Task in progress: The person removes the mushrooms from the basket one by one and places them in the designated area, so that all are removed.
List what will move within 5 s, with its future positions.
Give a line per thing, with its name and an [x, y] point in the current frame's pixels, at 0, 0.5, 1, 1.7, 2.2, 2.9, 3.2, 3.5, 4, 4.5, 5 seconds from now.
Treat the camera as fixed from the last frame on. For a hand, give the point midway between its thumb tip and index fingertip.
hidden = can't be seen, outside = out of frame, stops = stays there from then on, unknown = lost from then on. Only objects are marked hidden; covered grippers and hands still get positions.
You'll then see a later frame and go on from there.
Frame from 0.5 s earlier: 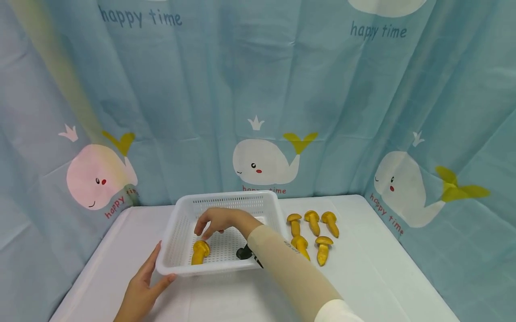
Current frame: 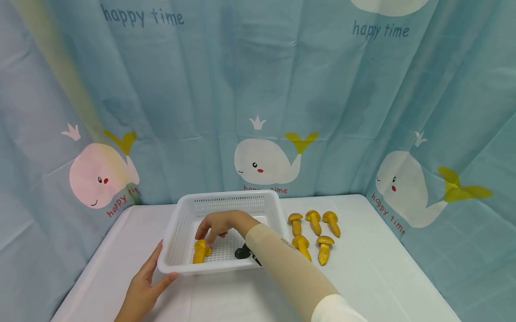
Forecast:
yellow mushroom: [201, 251] [200, 251] [198, 243] [205, 228] [211, 222] [233, 217] [249, 215] [263, 215] [288, 220] [310, 228] [326, 236]
right hand: [194, 246] [194, 247] [190, 235] [194, 219] [200, 214] [224, 206] [241, 205] [257, 205] [284, 209] [307, 217] [325, 226]

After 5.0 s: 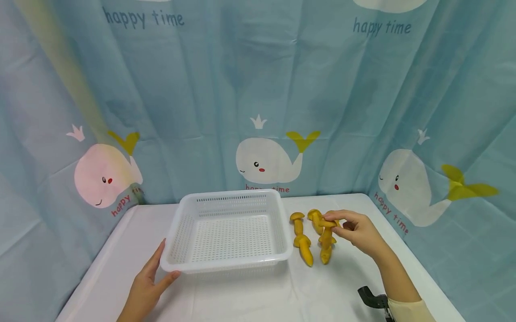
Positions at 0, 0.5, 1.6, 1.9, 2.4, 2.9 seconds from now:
yellow mushroom: [327, 235] [340, 237] [350, 245] stops
right hand: [326, 225] [337, 227] [344, 234] [343, 236] stops

